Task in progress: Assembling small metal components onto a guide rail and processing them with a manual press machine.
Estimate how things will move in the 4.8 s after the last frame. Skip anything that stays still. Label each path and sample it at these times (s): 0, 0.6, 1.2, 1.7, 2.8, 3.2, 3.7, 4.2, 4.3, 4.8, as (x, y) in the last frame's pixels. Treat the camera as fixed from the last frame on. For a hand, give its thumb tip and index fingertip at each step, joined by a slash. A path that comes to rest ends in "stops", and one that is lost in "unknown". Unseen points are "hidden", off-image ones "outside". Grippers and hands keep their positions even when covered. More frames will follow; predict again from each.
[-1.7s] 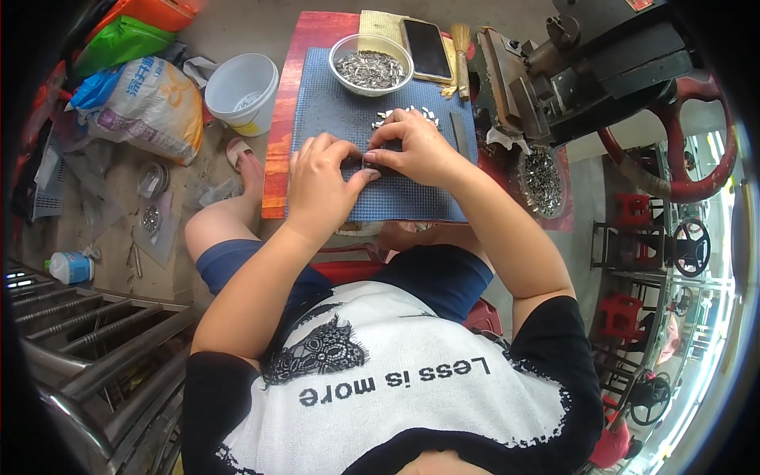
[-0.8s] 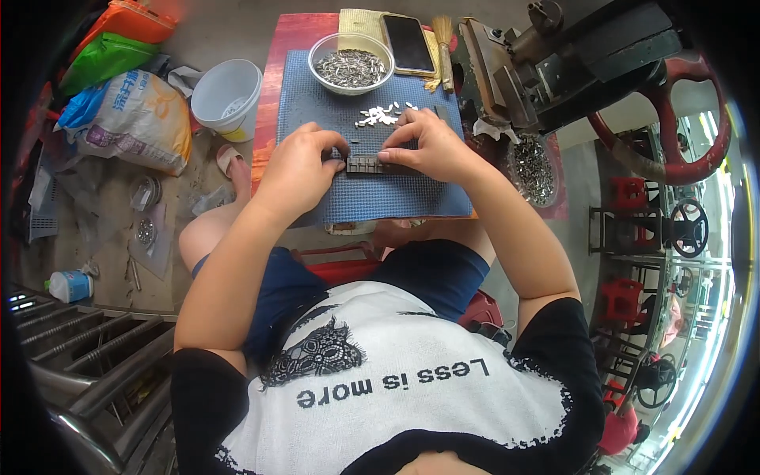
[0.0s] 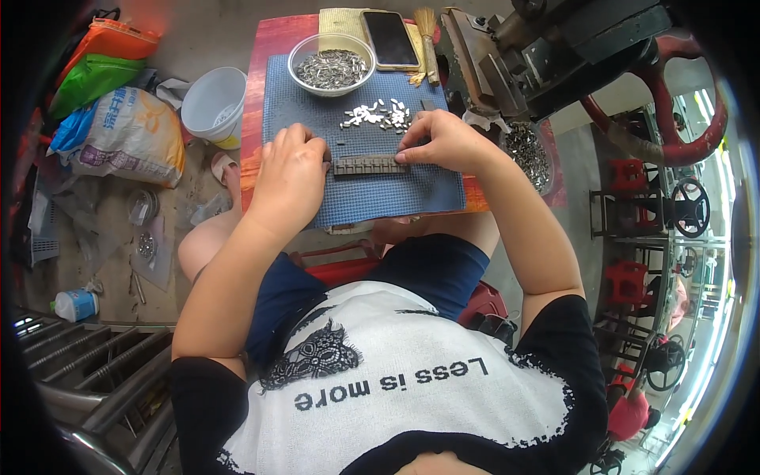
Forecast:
slotted metal guide rail: (370, 166) (370, 166) (370, 166) (367, 171) (492, 81) (490, 86) (492, 84) (476, 59) (476, 59) (483, 83)
flat metal cover strip: (427, 107) (427, 107) (430, 119) (366, 162) (510, 72) (518, 82) (524, 80) (504, 54) (504, 55) (519, 79)
left hand: (322, 165)/(322, 156) (317, 131)/(316, 119) (328, 147)/(321, 147) (330, 169)/(327, 166) (503, 125)/(478, 37) (509, 122)/(482, 37) (508, 120)/(476, 31) (499, 87)/(464, 9) (501, 86)/(465, 10) (505, 123)/(466, 31)
right hand: (401, 163)/(403, 153) (384, 94)/(389, 90) (436, 137)/(446, 130) (391, 173)/(385, 154) (509, 91)/(518, 87) (520, 77)/(517, 83) (647, 133)/(666, 165) (690, 125)/(697, 130) (679, 131)/(688, 139) (657, 135)/(669, 143)

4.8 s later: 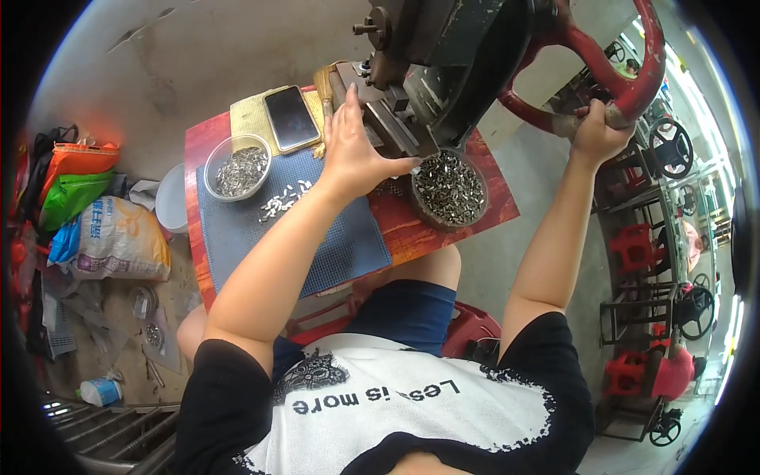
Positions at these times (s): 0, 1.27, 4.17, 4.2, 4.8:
slotted metal guide rail: (387, 128) (455, 172) (293, 249) stops
flat metal cover strip: (392, 123) (334, 201) (305, 196) stops
left hand: (414, 163)/(349, 86) (336, 213)/(316, 157) (265, 223)/(261, 216) (266, 227)/(262, 221) (275, 255)/(270, 248)
right hand: (596, 99)/(613, 102) (453, 158)/(435, 164) (330, 209)/(329, 202) (330, 207)/(330, 201) (322, 244)/(322, 237)

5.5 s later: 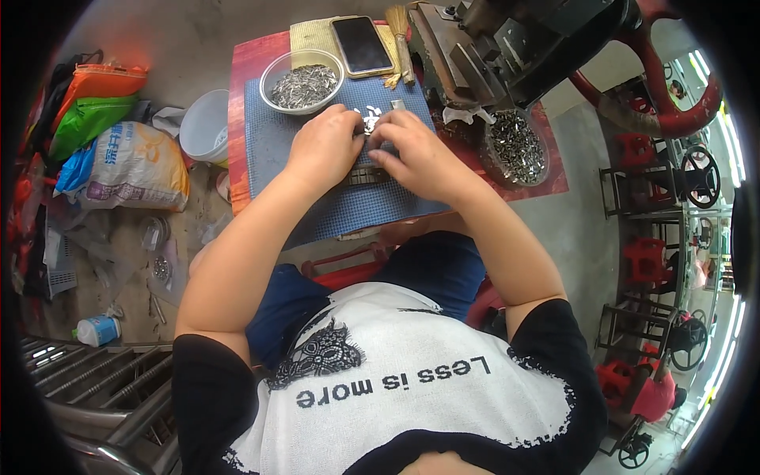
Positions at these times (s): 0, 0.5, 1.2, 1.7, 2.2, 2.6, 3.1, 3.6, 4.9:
left hand: (358, 138)/(356, 131) (321, 151)/(319, 144) (321, 166)/(318, 160) (336, 179)/(332, 170) (315, 137)/(312, 130) (317, 140)/(316, 133) (327, 156)/(324, 150) (346, 177)/(343, 168) (328, 192)/(319, 174)
right hand: (376, 157)/(379, 147) (386, 139)/(383, 129) (334, 138)/(332, 129) (363, 136)/(364, 127) (347, 150)/(351, 144) (361, 151)/(364, 143) (372, 176)/(372, 166) (366, 142)/(368, 133) (392, 157)/(389, 148)

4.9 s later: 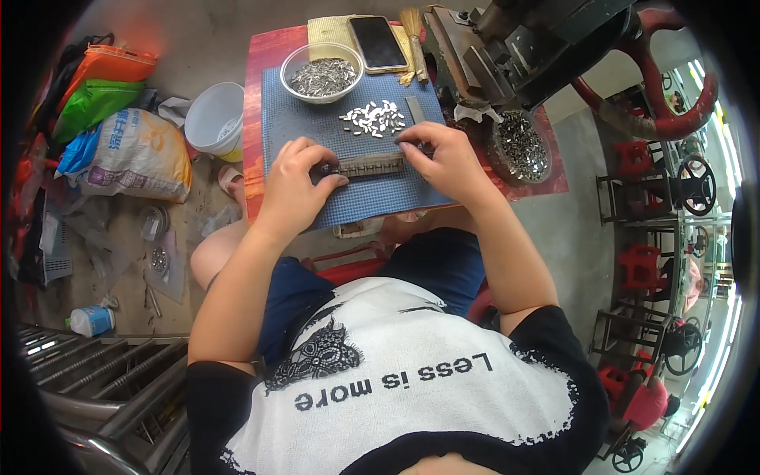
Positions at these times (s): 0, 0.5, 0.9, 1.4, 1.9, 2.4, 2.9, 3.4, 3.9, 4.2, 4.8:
left hand: (342, 181)/(333, 163) (315, 93)/(309, 64) (328, 91)/(329, 78) (330, 80)/(331, 67) (332, 70)/(334, 61) (323, 69)/(316, 64) (320, 79)/(303, 70) (344, 179)/(326, 167) stops
right hand: (404, 150)/(401, 142) (413, 152)/(413, 145) (410, 134)/(409, 126) (326, 64)/(338, 69) (326, 52)/(332, 59) (322, 60)/(328, 62) (324, 57)/(329, 60) (340, 164)/(345, 157) (348, 162)/(352, 150) (346, 164)/(352, 153) (367, 163)/(369, 152)

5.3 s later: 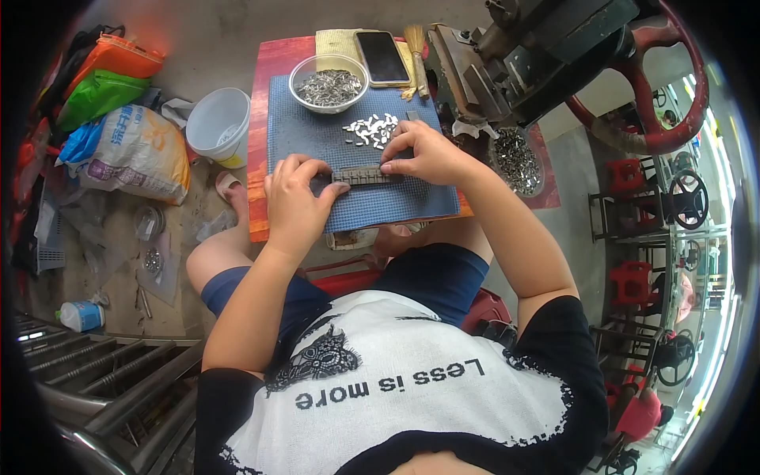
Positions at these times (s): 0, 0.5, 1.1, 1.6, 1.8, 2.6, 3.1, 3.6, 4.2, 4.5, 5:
slotted metal guide rail: (363, 176) (363, 176) (363, 176) (363, 176) (363, 176) (363, 181) (363, 186) (502, 85) (489, 92) stops
flat metal cover strip: (413, 116) (413, 116) (413, 116) (413, 116) (404, 126) (361, 172) (361, 180) (494, 80) (484, 90) stops
left hand: (342, 187)/(326, 176) (342, 188)/(326, 176) (344, 189)/(330, 179) (344, 189)/(330, 179) (344, 186)/(331, 177) (335, 174)/(330, 172) (343, 189)/(331, 177) (481, 135)/(450, 52) (494, 129)/(462, 52) (492, 128)/(460, 49) (488, 119)/(452, 36)
right hand: (384, 174)/(385, 163) (398, 174)/(400, 163) (372, 132)/(378, 126) (364, 128)/(370, 121) (342, 89)/(353, 83) (383, 179)/(377, 163) (383, 189)/(378, 171) (498, 93)/(507, 90) (500, 84)/(495, 93) (502, 82)/(497, 91) (638, 124)/(660, 145)

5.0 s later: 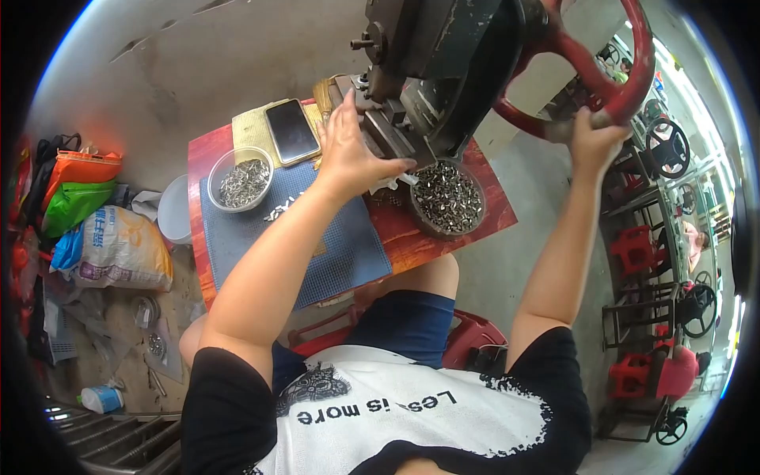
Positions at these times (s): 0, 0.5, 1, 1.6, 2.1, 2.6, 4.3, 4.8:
slotted metal guide rail: (386, 138) (380, 115) (390, 139) (458, 178) (474, 182) (307, 249) (293, 262) (293, 262)
flat metal cover strip: (391, 133) (382, 111) (394, 134) (452, 167) (393, 180) (341, 194) stops
left hand: (405, 163)/(345, 88) (398, 137)/(349, 67) (416, 171)/(348, 101) (455, 215)/(450, 117) (361, 233)/(337, 168) (278, 220)/(270, 210) (274, 261)/(271, 255) (272, 265)/(272, 257)
right hand: (582, 102)/(613, 115) (599, 87)/(612, 88) (585, 107)/(604, 107) (463, 166)/(451, 170) (478, 162)/(463, 174) (318, 257)/(316, 236) (319, 227)/(322, 217) (321, 252)/(321, 243)

